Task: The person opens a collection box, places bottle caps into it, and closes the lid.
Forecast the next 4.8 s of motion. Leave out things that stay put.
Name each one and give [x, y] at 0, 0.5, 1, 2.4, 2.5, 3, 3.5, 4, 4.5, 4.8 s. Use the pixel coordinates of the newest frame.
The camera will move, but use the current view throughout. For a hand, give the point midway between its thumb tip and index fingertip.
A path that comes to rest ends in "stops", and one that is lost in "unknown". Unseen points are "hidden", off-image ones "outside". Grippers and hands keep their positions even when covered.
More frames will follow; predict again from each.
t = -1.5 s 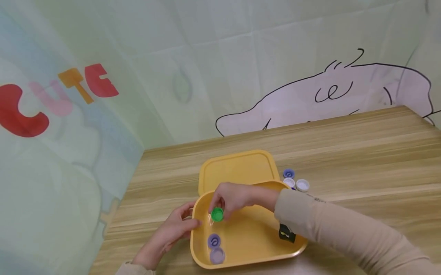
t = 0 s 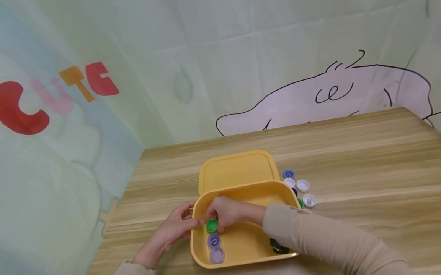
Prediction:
right hand: [206, 227] [205, 228] [206, 226] [207, 211] [208, 210] [210, 204] [216, 196] [223, 189] [232, 185] [238, 182]

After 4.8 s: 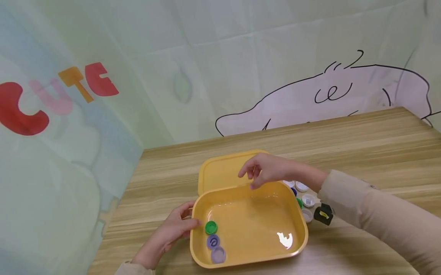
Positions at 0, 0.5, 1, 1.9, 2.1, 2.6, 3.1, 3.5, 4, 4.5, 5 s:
right hand: [237, 183] [249, 179] [263, 174] [278, 168] [280, 168] [280, 170] [280, 173] [279, 174] [278, 175] [276, 175] [275, 169]

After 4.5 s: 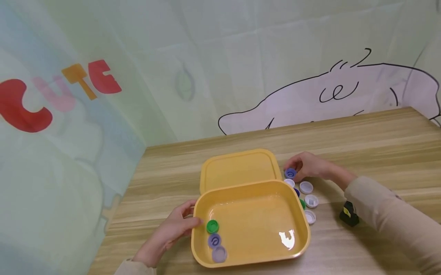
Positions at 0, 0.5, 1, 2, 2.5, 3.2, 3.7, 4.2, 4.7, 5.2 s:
purple bottle cap with swirl logo: [290, 173] [289, 167] [284, 166] [267, 165] [256, 168] [243, 178] [236, 181] [228, 189] [224, 205] [227, 219]
right hand: [279, 175] [278, 169] [274, 168] [257, 166] [248, 169] [234, 179] [227, 182] [220, 191] [216, 206] [219, 220]

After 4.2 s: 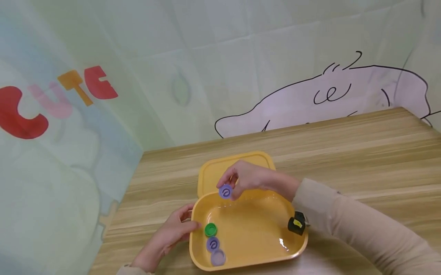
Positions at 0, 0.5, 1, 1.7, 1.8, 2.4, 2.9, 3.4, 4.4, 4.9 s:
purple bottle cap with swirl logo: [225, 192] [222, 208] [225, 221] [227, 226] [227, 227] [224, 232] stops
right hand: [218, 194] [214, 208] [217, 223] [220, 228] [219, 228] [217, 228] [213, 223] [212, 217] [222, 204] [231, 197]

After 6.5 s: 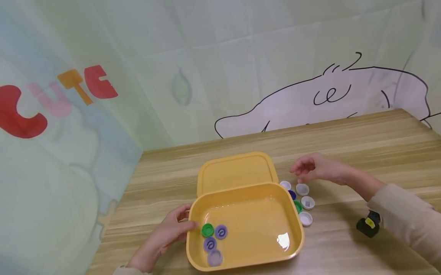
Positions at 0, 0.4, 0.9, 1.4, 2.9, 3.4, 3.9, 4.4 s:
white bottle cap: [302, 189] [302, 189] [302, 189] [301, 189] [296, 176] [287, 173] [275, 173] [265, 178]
right hand: [285, 177] [292, 180] [292, 186] [291, 189] [285, 178] [276, 175] [266, 175] [255, 179]

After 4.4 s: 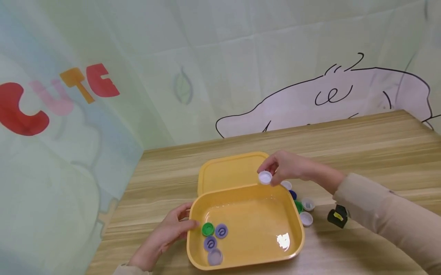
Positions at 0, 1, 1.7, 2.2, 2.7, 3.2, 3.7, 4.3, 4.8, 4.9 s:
white bottle cap: [265, 177] [247, 186] [236, 189] [228, 191] [222, 200] [216, 210] [215, 218] stops
right hand: [255, 178] [239, 189] [229, 192] [221, 194] [217, 202] [210, 211] [209, 219] [213, 217] [209, 215] [209, 215]

